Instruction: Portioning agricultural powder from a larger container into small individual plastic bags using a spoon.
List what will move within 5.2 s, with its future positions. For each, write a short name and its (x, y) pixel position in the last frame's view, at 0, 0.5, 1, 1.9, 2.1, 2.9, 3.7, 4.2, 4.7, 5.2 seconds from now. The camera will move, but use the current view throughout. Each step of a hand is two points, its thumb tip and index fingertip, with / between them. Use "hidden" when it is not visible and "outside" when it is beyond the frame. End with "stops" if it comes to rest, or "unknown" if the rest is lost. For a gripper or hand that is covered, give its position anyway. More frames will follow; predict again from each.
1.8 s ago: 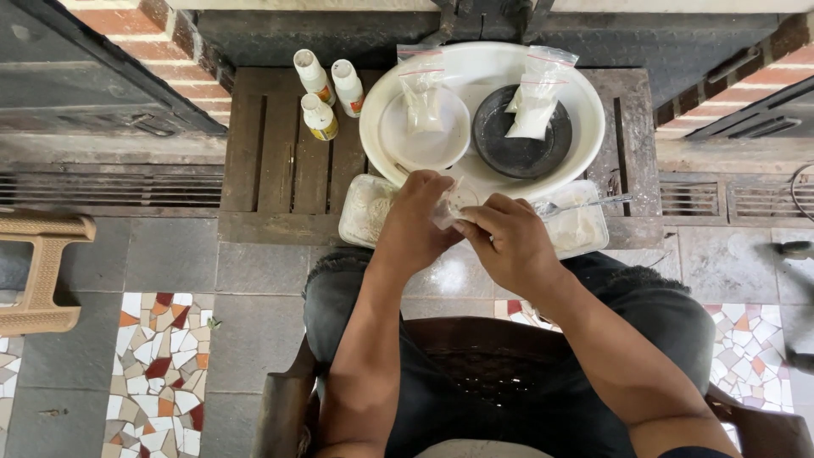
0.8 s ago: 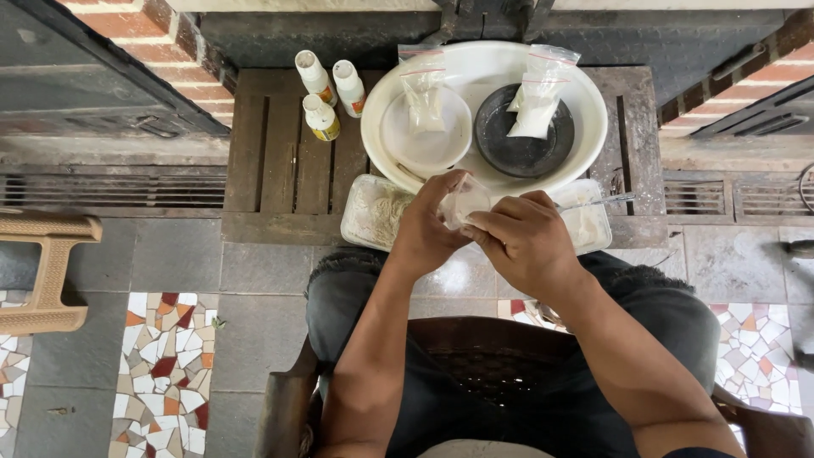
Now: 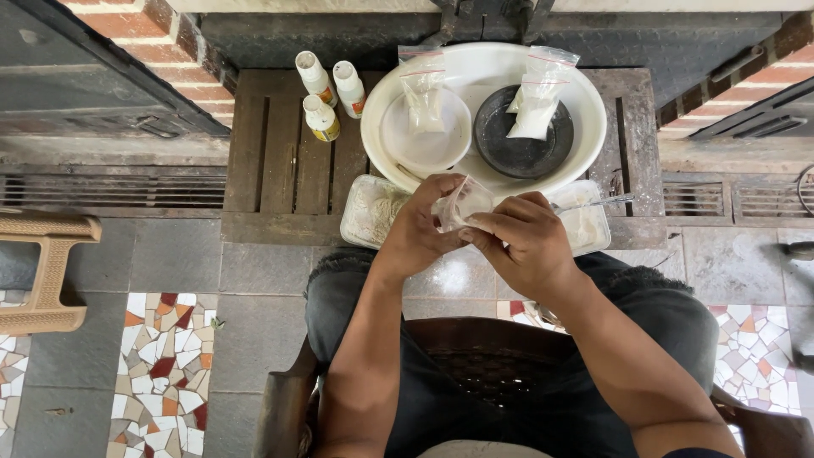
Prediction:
small clear zip bag: (463, 205) (386, 178) (383, 173) (378, 171) (379, 172) (374, 182) (377, 179) (416, 197) (377, 177) (359, 167)
white plastic spoon: hidden (439, 232) (429, 228) (423, 220) (431, 225) (437, 216) (479, 206) (476, 202) (474, 207) (436, 222)
left hand: (482, 233)/(467, 181) (412, 197)/(384, 158) (403, 188)/(371, 149) (408, 188)/(365, 147) (405, 187)/(365, 147) (403, 198)/(366, 155) (393, 199)/(370, 154) (425, 220)/(415, 170) (408, 191)/(384, 155) (388, 173)/(370, 147)
right hand: (468, 227)/(471, 224) (454, 274)/(463, 227) (434, 239)/(438, 227) (431, 245)/(429, 241) (436, 247)/(435, 242) (448, 226)/(446, 223) (514, 207)/(499, 209) (503, 207)/(490, 206) (502, 231)/(487, 227) (451, 229)/(450, 226)

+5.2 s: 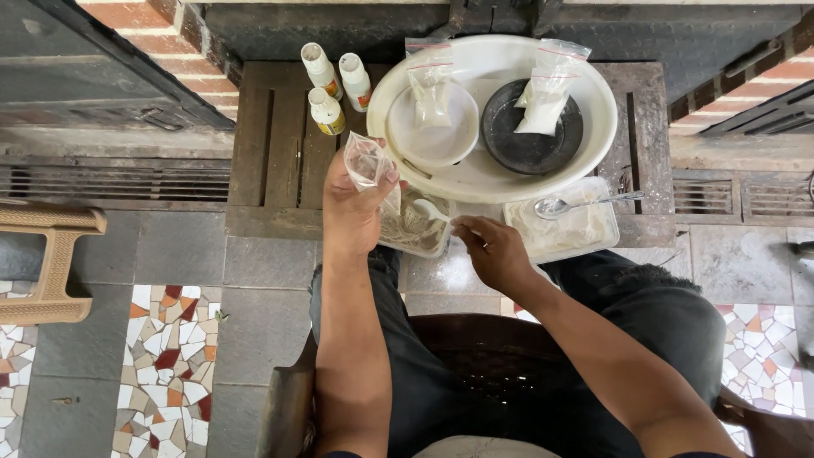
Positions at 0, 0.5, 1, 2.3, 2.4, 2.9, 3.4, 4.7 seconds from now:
small clear zip bag: (365, 162) (370, 166) (375, 170) (433, 197) (435, 197) (370, 164) (350, 155) (335, 152)
white plastic spoon: (443, 218) (449, 213) (447, 215) (478, 209) (461, 223) (459, 222) (420, 223) (403, 201)
left hand: (394, 168)/(376, 141) (397, 173)/(375, 142) (402, 176)/(378, 145) (441, 221)/(437, 167) (443, 222)/(437, 167) (395, 175)/(371, 142) (386, 162)/(356, 143) (367, 156)/(323, 137)
right hand: (458, 225)/(456, 222) (470, 216)/(461, 216) (468, 214)/(459, 217) (496, 216)/(485, 215) (476, 232)/(470, 229) (484, 237)/(476, 237) (437, 244)/(429, 238) (407, 221)/(405, 224)

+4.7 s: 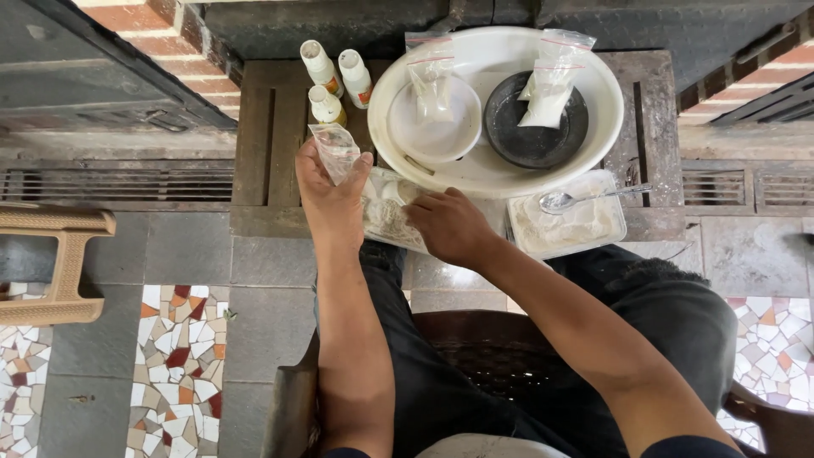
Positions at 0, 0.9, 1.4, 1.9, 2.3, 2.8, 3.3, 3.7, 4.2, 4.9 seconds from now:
small clear zip bag: (336, 150) (348, 148) (361, 151) (373, 160) (374, 159) (374, 154) (376, 157) (373, 157) (410, 183) (406, 182)
white plastic spoon: (406, 198) (431, 236) (437, 219) (448, 215) (446, 216) (442, 210) (446, 209) (457, 209) (517, 193) (489, 197)
left hand: (369, 154)/(324, 136) (385, 153)/(340, 136) (396, 159)/(355, 136) (407, 171)/(369, 136) (407, 171)/(367, 134) (406, 168)/(367, 132) (407, 168)/(370, 135) (407, 168)/(365, 135) (430, 202)/(408, 156) (429, 203)/(414, 158)
right hand: (410, 219)/(408, 222) (445, 263)/(443, 251) (453, 244)/(450, 236) (461, 236)/(458, 230) (462, 230)/(460, 224) (458, 225)/(455, 220) (465, 213)/(458, 211) (490, 203)/(476, 207) (575, 188)/(561, 202) (515, 228)/(509, 224)

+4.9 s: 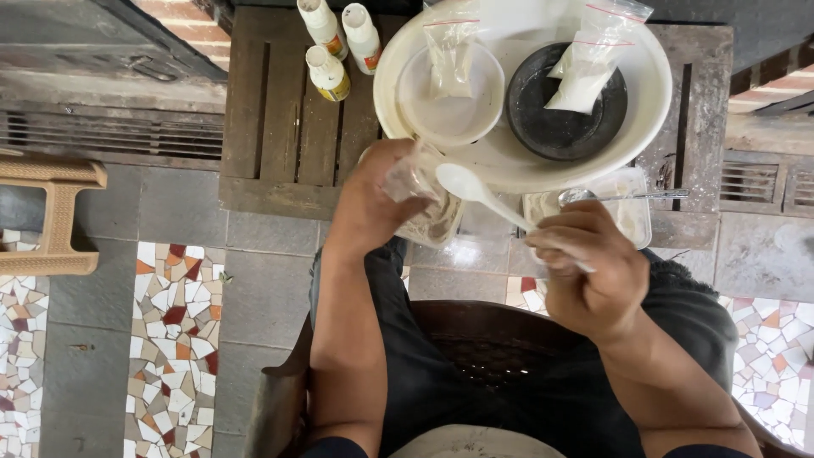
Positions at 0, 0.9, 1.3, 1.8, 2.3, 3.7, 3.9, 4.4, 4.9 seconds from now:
small clear zip bag: (410, 176) (396, 162) (398, 161) (399, 163) (380, 150) (359, 140) (365, 144) stops
white plastic spoon: (504, 210) (450, 205) (452, 200) (449, 200) (470, 201) (437, 209) (411, 217) (428, 207) (443, 208)
left hand: (433, 201)/(420, 149) (421, 181)/(387, 129) (424, 183)/(392, 129) (422, 183)/(394, 132) (404, 168)/(369, 123) (384, 156)/(349, 120) (385, 157)/(349, 119) (386, 154)/(347, 116) (400, 160)/(361, 120)
right hand: (532, 252)/(524, 244) (465, 216)/(465, 213) (468, 213)/(469, 209) (466, 207)/(466, 206) (509, 197)/(496, 204) (469, 232)/(462, 229) (438, 239)/(432, 229) (443, 237)/(438, 228) (451, 239)/(450, 228)

